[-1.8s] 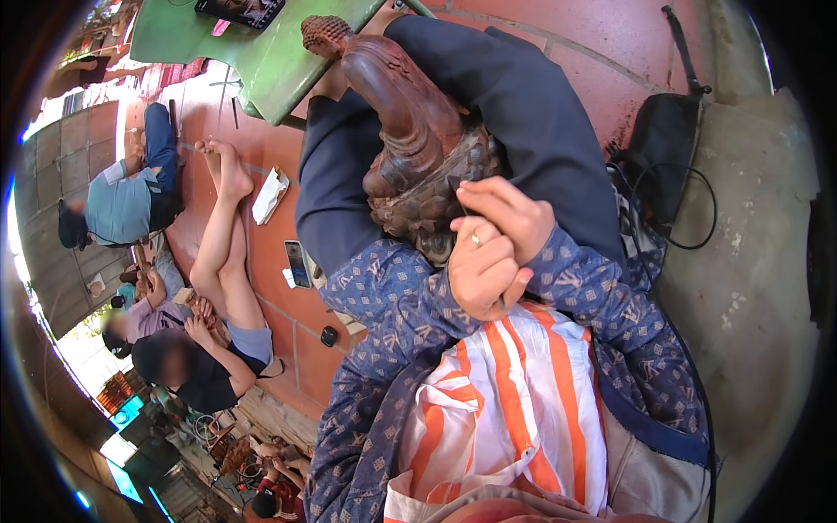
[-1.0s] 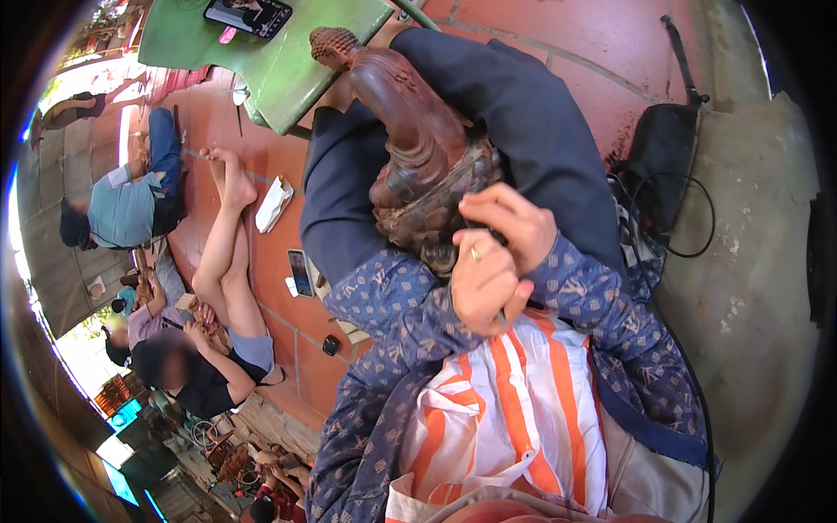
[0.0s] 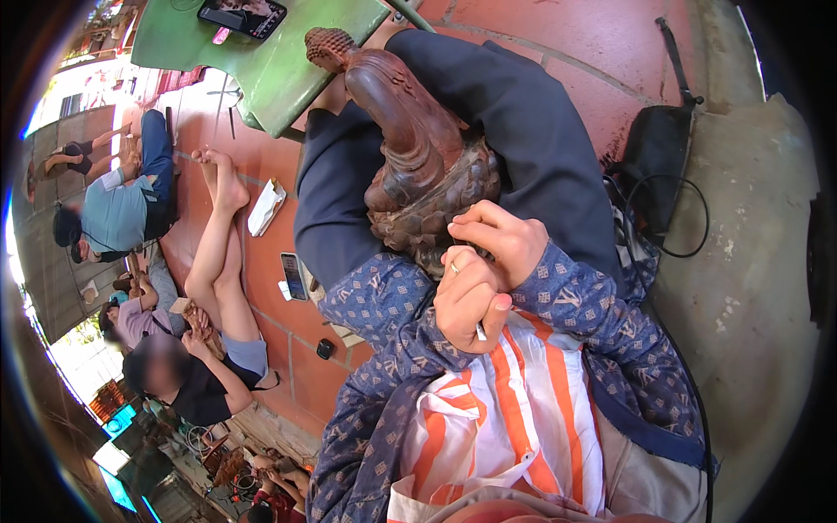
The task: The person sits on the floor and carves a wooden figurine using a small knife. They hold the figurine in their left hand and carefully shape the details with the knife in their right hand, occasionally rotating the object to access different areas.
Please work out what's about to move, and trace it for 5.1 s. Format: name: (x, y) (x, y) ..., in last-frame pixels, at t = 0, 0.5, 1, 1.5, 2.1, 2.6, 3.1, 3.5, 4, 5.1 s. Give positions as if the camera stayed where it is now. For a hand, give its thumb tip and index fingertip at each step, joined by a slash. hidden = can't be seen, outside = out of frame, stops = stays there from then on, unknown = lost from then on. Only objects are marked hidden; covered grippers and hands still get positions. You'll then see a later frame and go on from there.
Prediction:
small thin carving knife: (458, 256) (473, 265) (477, 245) (475, 233) (473, 234) (471, 244) (470, 251) (468, 236) (467, 250) (472, 242)
left hand: (510, 293)/(490, 303) (528, 307)/(505, 313) (534, 294)/(515, 299) (528, 288)/(509, 292) (527, 285)/(508, 291) (528, 288)/(508, 296) (528, 295)/(506, 301) (516, 298)/(495, 302) (519, 305)/(502, 309) (535, 279)/(515, 290)
right hand: (466, 254)/(456, 228) (465, 260)/(466, 231) (471, 247)/(475, 220) (468, 239)/(475, 210) (467, 237)/(473, 208) (468, 246)/(471, 217) (465, 249)/(471, 224) (469, 242)/(471, 214) (465, 253)/(467, 224) (475, 243)/(473, 215)

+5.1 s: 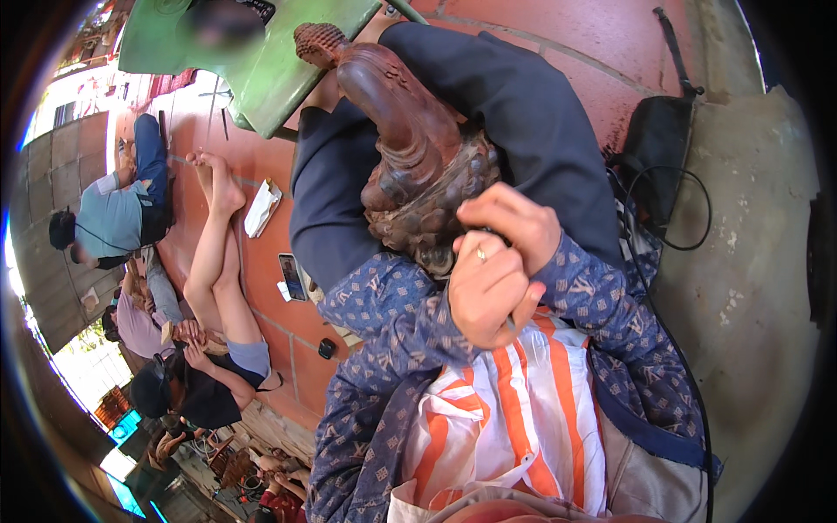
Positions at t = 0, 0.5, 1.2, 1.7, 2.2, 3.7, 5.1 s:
small thin carving knife: (471, 242) (518, 284) (264, 322) (342, 322) (328, 327) (334, 328) (337, 330)
left hand: (536, 279)/(516, 290) (571, 334)/(592, 306) (244, 317)/(244, 311) (336, 325)/(337, 321) (347, 318)/(343, 320) (362, 305)/(367, 308) (366, 306)/(371, 310)
right hand: (474, 242)/(471, 213) (506, 288)/(504, 263) (510, 260)/(512, 259) (529, 203)/(515, 203) (542, 325)/(544, 312) (558, 304)/(557, 290) (553, 305)/(555, 293)

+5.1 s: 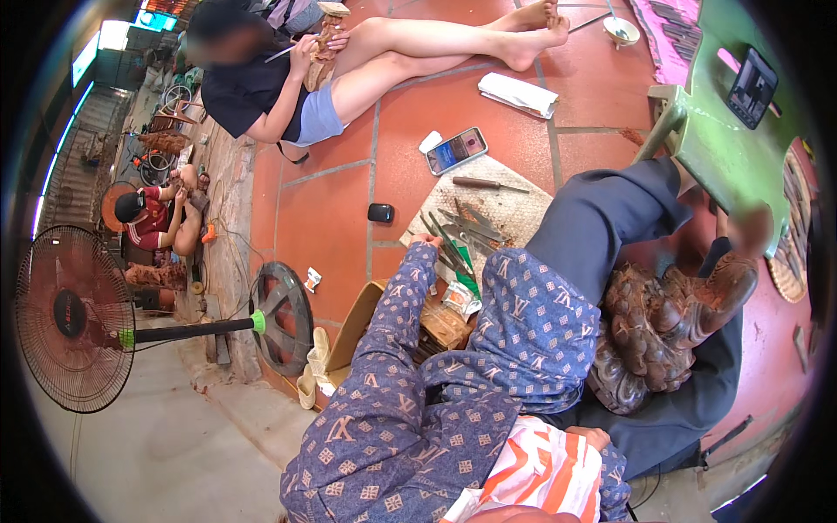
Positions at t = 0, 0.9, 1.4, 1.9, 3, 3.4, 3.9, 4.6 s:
small thin carving knife: (435, 237) (422, 247) (422, 247) (422, 247) (422, 247) (422, 247) (422, 247) hidden
wide flat steel blade: (471, 226) (471, 226) (471, 226) (471, 226) (444, 224) (451, 225) (457, 217) (455, 129)
left hand: (442, 237)/(437, 242) (389, 229)/(388, 235) (481, 243)/(468, 248) (489, 242)/(467, 248) (457, 240)/(448, 231) (453, 236)/(445, 233) (483, 226)/(468, 230) (471, 152)/(472, 152)
right hand: (562, 441)/(568, 437) (579, 421)/(586, 421) (646, 384)/(645, 386) (645, 376)/(644, 379) (641, 373)/(640, 378) (643, 373)/(642, 377) (648, 364)/(646, 370) (662, 382)/(657, 381)

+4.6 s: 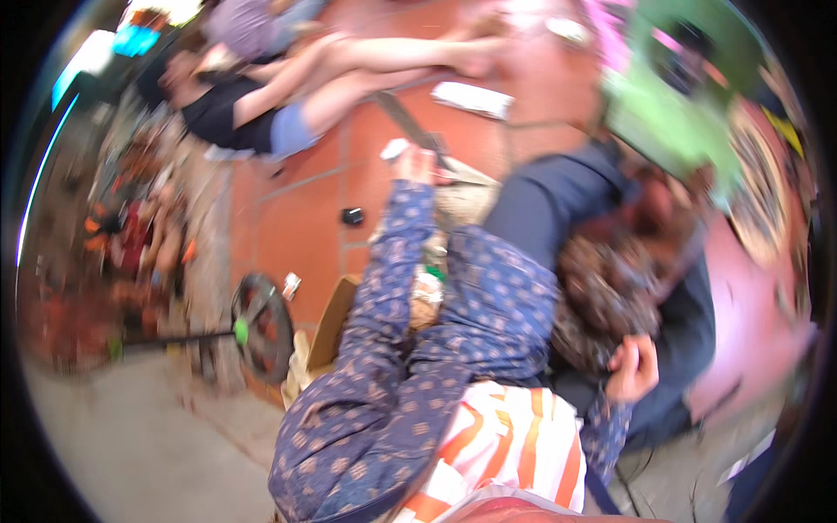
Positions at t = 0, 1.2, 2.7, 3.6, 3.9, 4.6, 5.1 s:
dark wooden Buddha figurine: (628, 268) (639, 285) stops
wide flat steel blade: (411, 127) (688, 392) (671, 379) (682, 351) (682, 356) (686, 348) (684, 349)
left hand: (429, 150)/(430, 150) (637, 260)/(645, 254) (630, 254)/(631, 232) (627, 317)/(665, 299) (629, 324)/(660, 303) (631, 315)/(663, 296) (631, 312)/(661, 296)
right hand: (633, 342)/(627, 343) (660, 351)/(663, 343) (636, 340)/(634, 342) (637, 328)/(638, 321) stops

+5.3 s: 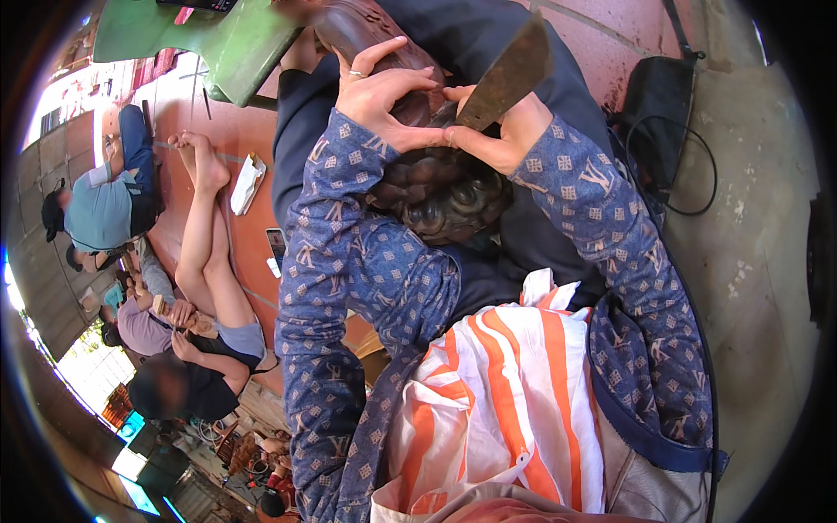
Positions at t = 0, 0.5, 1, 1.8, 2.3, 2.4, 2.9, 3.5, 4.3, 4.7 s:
wide flat steel blade: (504, 80) (499, 90) (496, 88) (504, 81) (502, 82) (498, 88) (492, 74) (491, 60) (490, 53) (650, 96)
left hand: (445, 133)/(430, 85) (439, 140)/(430, 89) (434, 140)/(430, 91) (447, 142)/(431, 94) (444, 143)/(430, 96) (439, 145)/(427, 100) (435, 134)/(429, 93) (444, 129)/(432, 88) (448, 127)/(435, 86) (301, 140)/(293, 129)
right hand: (451, 136)/(457, 117) (446, 147)/(455, 132) (443, 146)/(448, 129) (446, 142)/(448, 119) (447, 145)/(447, 112) (445, 147)/(446, 113) (444, 140)/(444, 101) (449, 125)/(448, 106) (450, 117)/(452, 105) (580, 73)/(567, 59)

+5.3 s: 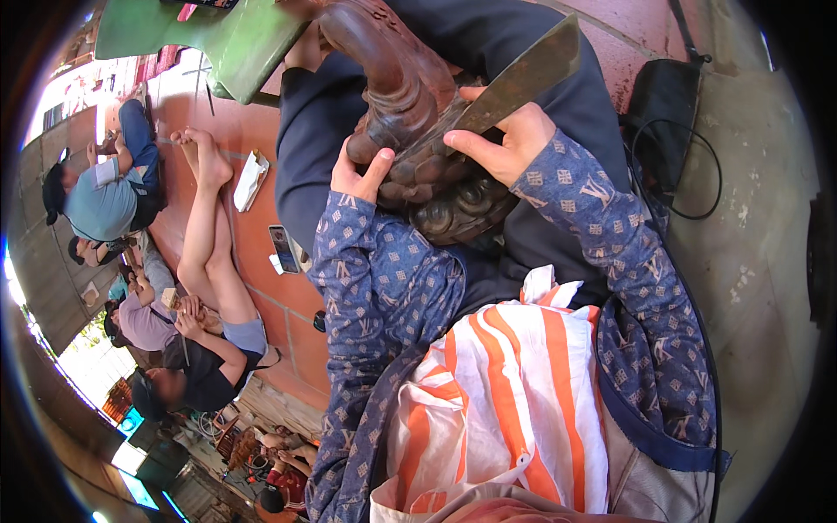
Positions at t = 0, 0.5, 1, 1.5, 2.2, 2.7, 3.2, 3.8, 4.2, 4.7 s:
wide flat steel blade: (515, 82) (518, 75) (520, 69) (521, 69) (604, 86) (530, 85) (517, 77) (515, 73) (657, 66) (563, 68)
right hand: (456, 138)/(461, 112) (465, 139)/(468, 111) (467, 135)/(466, 110) (469, 130)/(463, 108) (522, 104)/(514, 79) (465, 141)/(462, 114) (465, 141)/(465, 123) (464, 136)/(462, 119) (595, 42)/(580, 30) (497, 106)/(485, 87)

